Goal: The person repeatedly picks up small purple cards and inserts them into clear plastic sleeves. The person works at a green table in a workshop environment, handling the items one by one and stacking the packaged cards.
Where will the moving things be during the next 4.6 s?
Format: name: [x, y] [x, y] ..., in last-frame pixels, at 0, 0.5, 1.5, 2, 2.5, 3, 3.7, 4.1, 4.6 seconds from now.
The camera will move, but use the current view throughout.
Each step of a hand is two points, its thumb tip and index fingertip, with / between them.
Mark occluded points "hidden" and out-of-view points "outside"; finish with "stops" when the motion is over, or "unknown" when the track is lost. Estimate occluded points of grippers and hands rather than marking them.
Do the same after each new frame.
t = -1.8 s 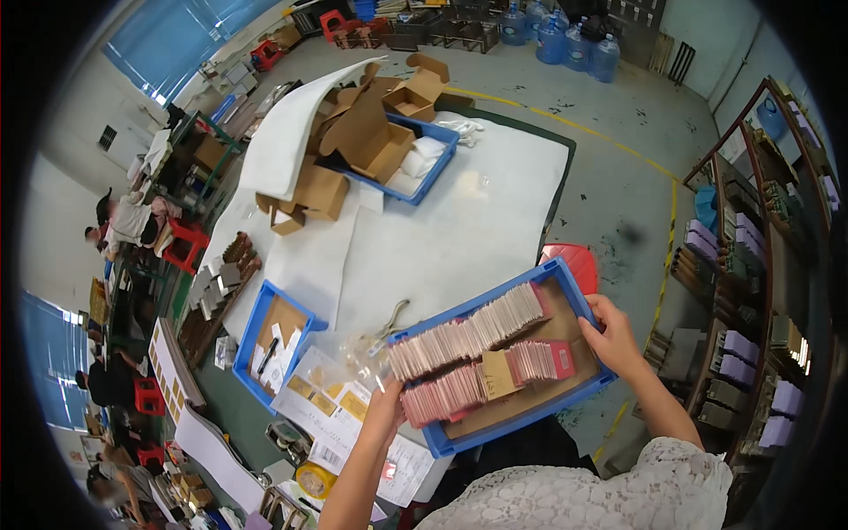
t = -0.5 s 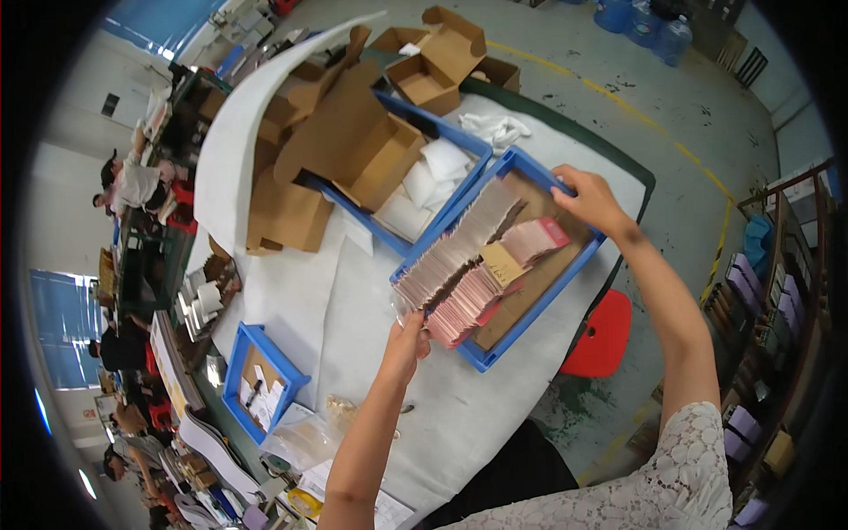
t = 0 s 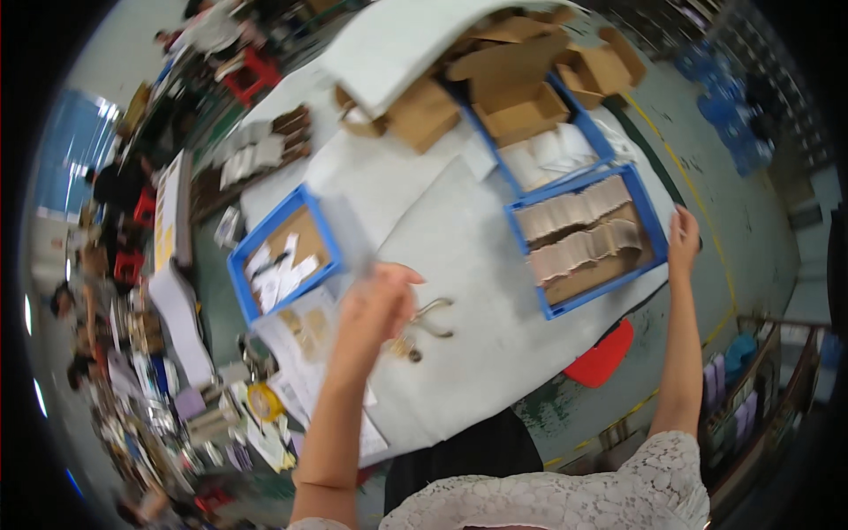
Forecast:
bunch of clear plastic sleeves: [364, 265] [299, 428] outside [234, 482] [247, 459] [234, 462] [219, 479] [223, 468] [220, 454]
purple QR card: hidden hidden hidden [181, 414] [183, 404] [189, 454] [210, 486] [216, 471] [208, 462]
right hand: [675, 214]/[679, 206] [476, 419]/[470, 411] [322, 490]/[319, 487] [237, 458]/[230, 447] [208, 409]/[186, 388] [217, 456]/[196, 443] [232, 482]/[217, 479] [230, 466]/[230, 462] [224, 461]/[223, 455]

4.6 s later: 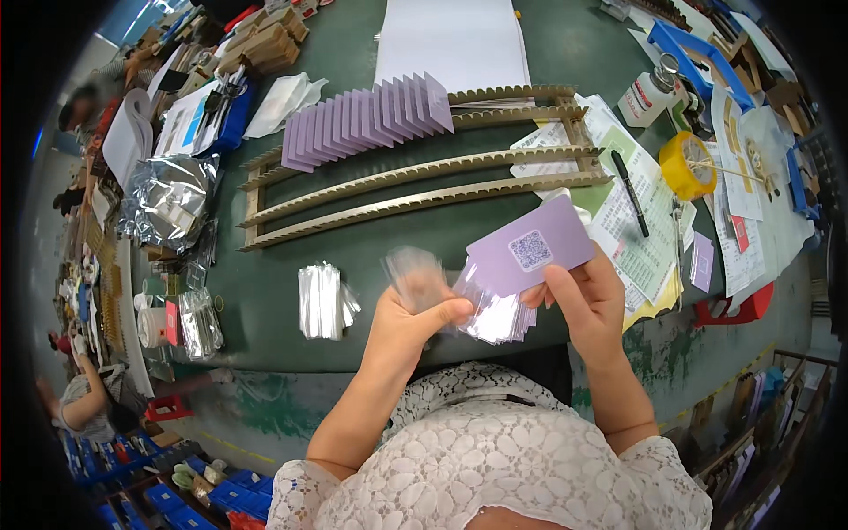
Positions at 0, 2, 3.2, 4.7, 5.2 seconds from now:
bunch of clear plastic sleeves: [419, 281] [385, 275] [429, 287] [442, 296] [430, 276]
purple QR card: [530, 248] [487, 300] stops
purple QR card: [439, 102] [409, 97] [509, 252] [491, 263] [485, 279]
left hand: [465, 307]/[453, 291] [399, 263]/[413, 259] [460, 301]/[464, 296] [486, 328]/[471, 298] [471, 303]/[457, 282]
right hand: [551, 274]/[543, 255] [450, 141]/[425, 69] [560, 240]/[545, 231] [541, 252]/[528, 238] [520, 260]/[510, 234]

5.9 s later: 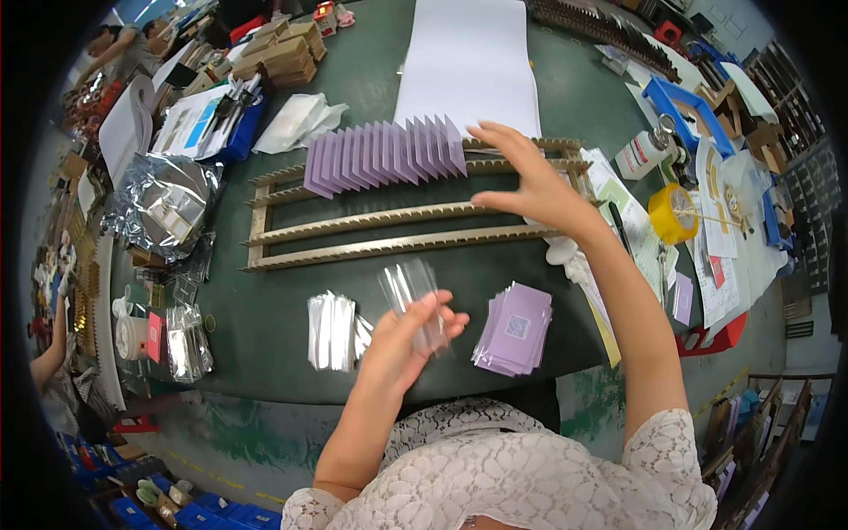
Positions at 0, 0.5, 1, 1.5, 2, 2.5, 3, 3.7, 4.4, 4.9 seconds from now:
bunch of clear plastic sleeves: [415, 302] [418, 301] [444, 314] [457, 329] [450, 323] [408, 297] [391, 318] [439, 318] [449, 332] [437, 325]
purple QR card: [456, 146] [484, 277] [520, 306] [566, 291] [516, 316] [523, 338] stops
purple QR card: hidden [447, 147] [447, 147] [447, 147] [447, 147] [447, 147] [436, 146] [508, 293] [537, 289] [509, 309]
left hand: [431, 299]/[442, 297] [448, 307]/[454, 292] [470, 309]/[480, 303] [496, 351]/[485, 339] [483, 336]/[477, 328] [434, 291]/[438, 284] [415, 317]/[422, 308] [470, 323]/[472, 305] [486, 355]/[477, 341] [474, 346]/[461, 327]
right hand: [482, 201]/[476, 131] [495, 330]/[494, 257] [543, 316]/[536, 291] [574, 309]/[571, 297] [533, 321]/[525, 291] [541, 310]/[541, 270] [446, 179]/[431, 108] [530, 320]/[525, 288] [551, 309]/[547, 296] [527, 321]/[518, 277]

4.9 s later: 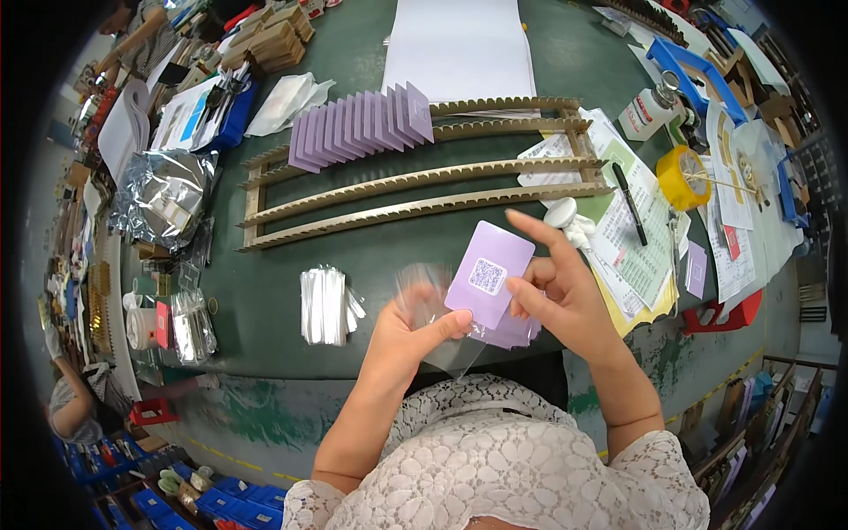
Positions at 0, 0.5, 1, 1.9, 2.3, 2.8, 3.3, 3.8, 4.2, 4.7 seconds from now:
bunch of clear plastic sleeves: [424, 294] [399, 271] [391, 291] [426, 285] [445, 294] [447, 277] [407, 290] [386, 275] [417, 285] [432, 296]
purple QR card: [489, 274] [510, 308] [510, 308] [510, 308] [510, 308] [510, 308] hidden hidden hidden hidden
purple QR card: [420, 113] [420, 113] [419, 110] [511, 263] [509, 249] [478, 312] [506, 313] stops
purple QR card: hidden hidden hidden [409, 113] [409, 113] [409, 113] [409, 113] [440, 215] [490, 263] [508, 254]
left hand: [463, 316]/[450, 297] [425, 266]/[433, 258] [415, 287]/[422, 278] [449, 286]/[454, 288] [472, 310]/[471, 304] [480, 300]/[470, 286] [419, 277]/[435, 276] [406, 268]/[422, 259] [440, 280]/[449, 268] [467, 306]/[467, 301]
right hand: [516, 289]/[507, 241] [537, 265]/[533, 226] [424, 143]/[405, 78] [535, 275]/[524, 246] [528, 268]/[518, 255] [508, 307]/[490, 270] [461, 173]/[446, 100] [459, 272]/[443, 195] [523, 279]/[514, 257] [540, 269]/[537, 257]

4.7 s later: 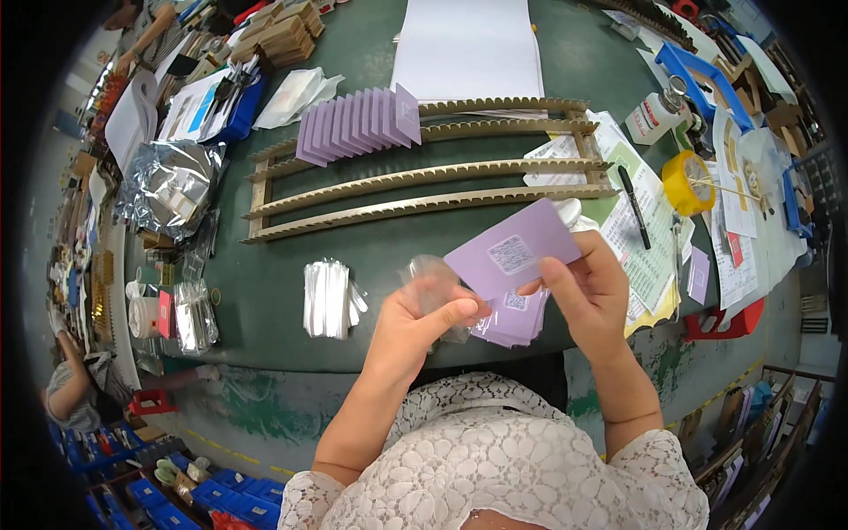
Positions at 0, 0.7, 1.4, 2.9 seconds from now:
bunch of clear plastic sleeves: [435, 291] [432, 293] [407, 269] [425, 286]
purple QR card: [511, 252] [506, 271] [512, 299] [510, 306]
purple QR card: [408, 114] [408, 114] [408, 114] [525, 251]
left hand: [469, 302]/[470, 298] [459, 297]/[464, 296] [435, 270]/[436, 265] [446, 293]/[453, 294]
right hand: [543, 268]/[540, 256] [533, 280]/[530, 271] [542, 287]/[534, 248] [545, 262]/[539, 257]

